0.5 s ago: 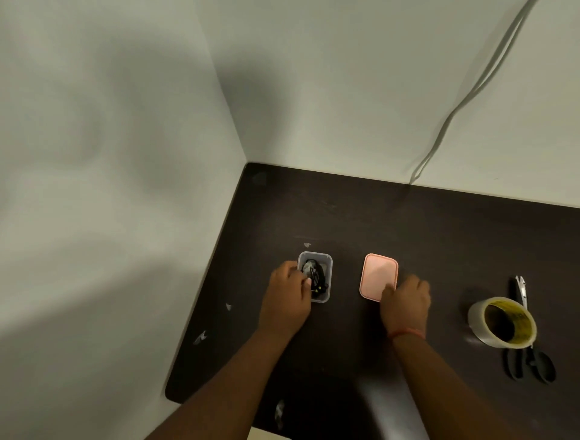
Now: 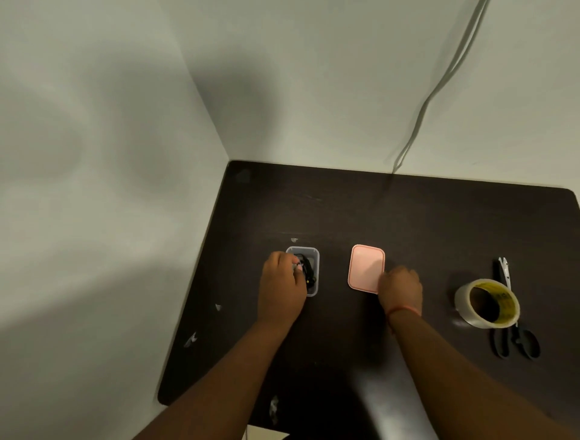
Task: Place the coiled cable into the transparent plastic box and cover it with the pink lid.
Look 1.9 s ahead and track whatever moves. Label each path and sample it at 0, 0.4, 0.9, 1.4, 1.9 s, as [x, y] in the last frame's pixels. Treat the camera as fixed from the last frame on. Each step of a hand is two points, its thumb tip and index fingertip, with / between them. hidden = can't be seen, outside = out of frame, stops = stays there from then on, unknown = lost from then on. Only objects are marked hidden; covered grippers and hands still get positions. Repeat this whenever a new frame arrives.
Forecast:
pink plastic lid: [366, 269] [364, 269] [331, 255] [304, 267] [302, 270]
left hand: [297, 265]/[299, 263] [317, 269]/[319, 267] [315, 252]/[319, 254] [292, 250]/[285, 254] [290, 255]/[284, 255]
right hand: [391, 275]/[392, 277] [385, 274]/[385, 273] [322, 279]/[322, 278] [321, 267]/[321, 271] [319, 270]/[318, 273]

